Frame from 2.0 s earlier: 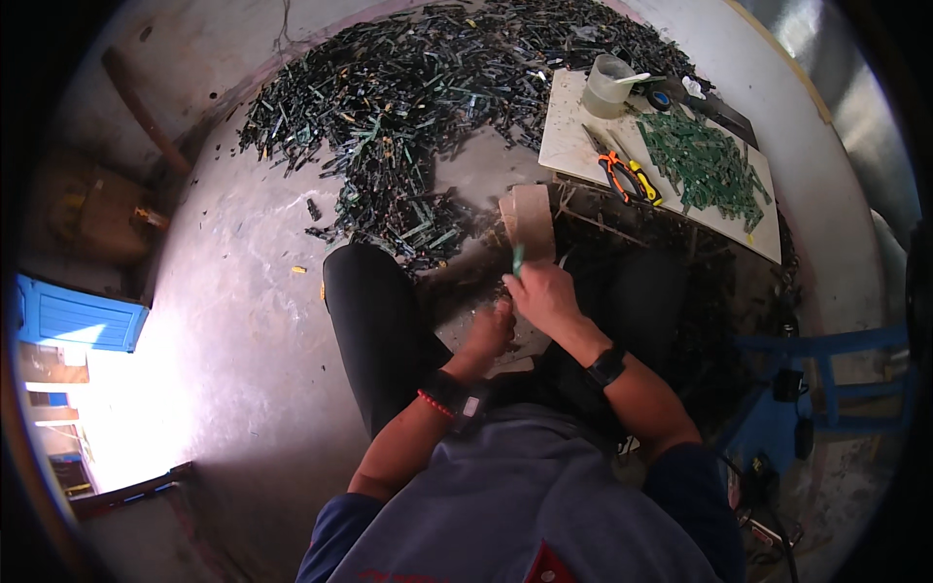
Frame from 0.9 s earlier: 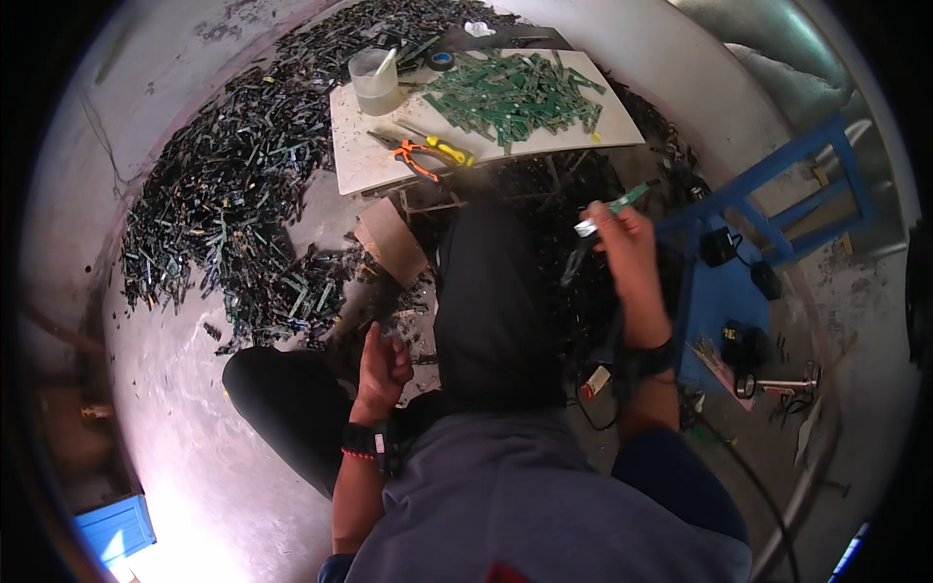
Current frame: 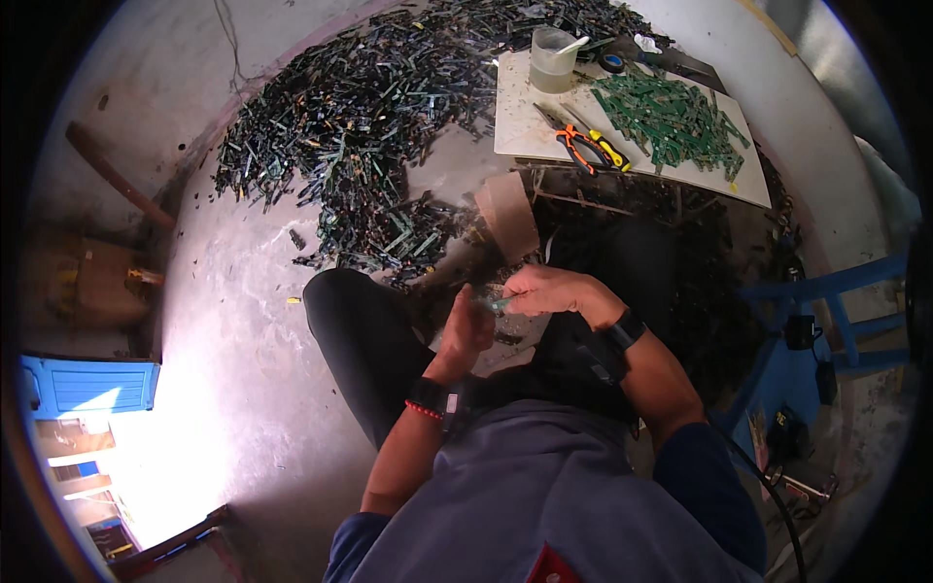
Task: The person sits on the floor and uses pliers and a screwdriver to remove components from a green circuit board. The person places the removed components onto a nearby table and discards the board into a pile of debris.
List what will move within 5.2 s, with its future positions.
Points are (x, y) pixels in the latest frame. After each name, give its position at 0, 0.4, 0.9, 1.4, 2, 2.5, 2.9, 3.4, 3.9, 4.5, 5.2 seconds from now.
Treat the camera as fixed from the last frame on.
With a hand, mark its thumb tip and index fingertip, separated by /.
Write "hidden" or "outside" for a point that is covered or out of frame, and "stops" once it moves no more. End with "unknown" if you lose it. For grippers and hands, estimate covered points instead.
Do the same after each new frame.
narrow green circuit board: (503, 303) (517, 278) (511, 271) (510, 270) (511, 268) (512, 224) (513, 148) (505, 140) (509, 149) (515, 144) (516, 144)
pale green toothbrush: (570, 47) (570, 47) (570, 47) (570, 47) (570, 47) (570, 47) (570, 47) (573, 51) (584, 68) stops
left hand: (467, 287)/(482, 317) (487, 288)/(495, 317) (487, 285)/(495, 316) (489, 284)/(490, 320) (487, 284)/(491, 314) (480, 240)/(488, 275) (487, 161)/(492, 192) (486, 152)/(490, 185) (489, 161)/(494, 192) (495, 152)/(500, 187) (497, 152)/(502, 186)
right hand: (510, 309)/(516, 312) (516, 276)/(517, 279) (510, 272)/(513, 278) (508, 273)/(511, 274) (513, 268)/(512, 269) (512, 220)/(514, 229) (540, 113)/(548, 118) (585, 50)/(596, 47) (608, 91)/(612, 88) (602, 100)/(604, 102) (598, 103)/(599, 107)

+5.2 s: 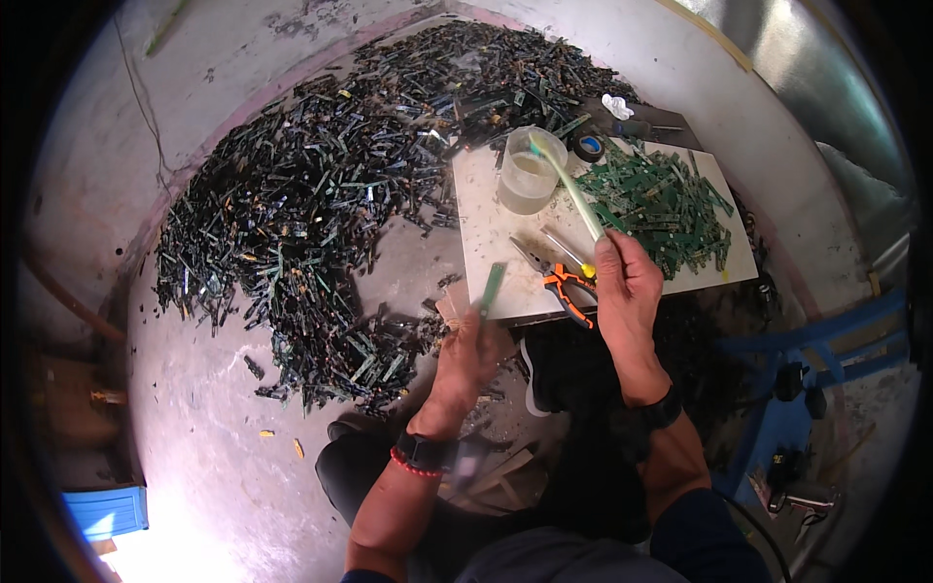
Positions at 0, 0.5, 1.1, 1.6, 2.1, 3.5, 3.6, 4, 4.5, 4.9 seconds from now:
pale green toothbrush: (574, 195) (571, 199) (575, 216) (552, 278) (547, 280) (531, 316) (549, 292) (551, 283) (555, 283) (538, 295)
right hand: (597, 240)/(593, 237) (598, 243)/(590, 244) (611, 255)/(594, 271) (588, 293)/(603, 309) (583, 294)/(599, 310) (578, 314)/(592, 327) (586, 303)/(597, 318) (590, 293)/(593, 309) (595, 294)/(598, 313) (583, 299)/(597, 316)

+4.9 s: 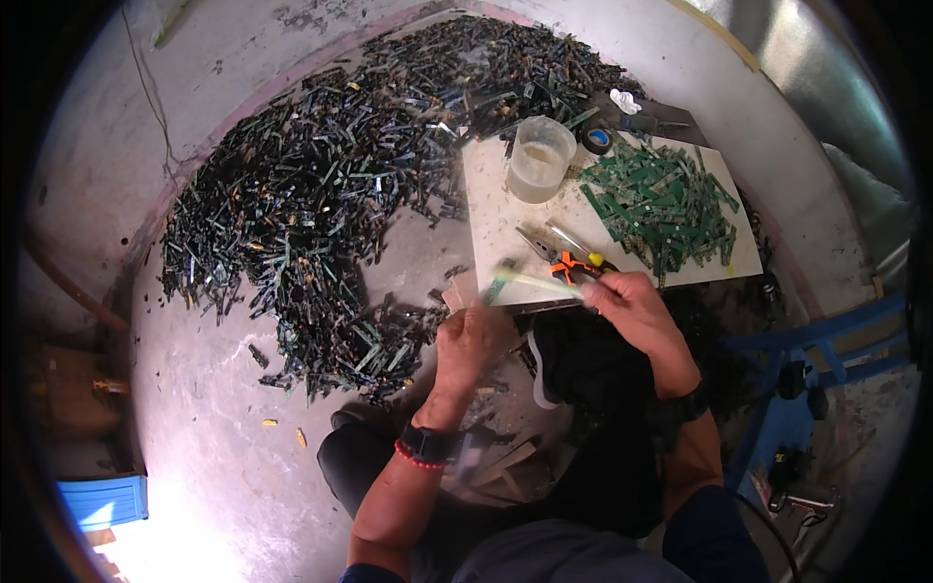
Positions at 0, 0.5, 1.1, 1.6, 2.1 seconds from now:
narrow green circuit board: (496, 287) (505, 286) (502, 344) (478, 294) (484, 284)
pale green toothbrush: (545, 283) (546, 232) (476, 317) (474, 269) (483, 266)
left hand: (476, 298)/(482, 331) (479, 303)/(484, 339) (459, 316)/(466, 356) (456, 301)/(481, 339) (473, 305)/(496, 339)
right hand: (589, 288)/(603, 306) (585, 266)/(589, 269) (518, 338)/(518, 332) (490, 310)/(493, 310) (496, 306)/(499, 308)

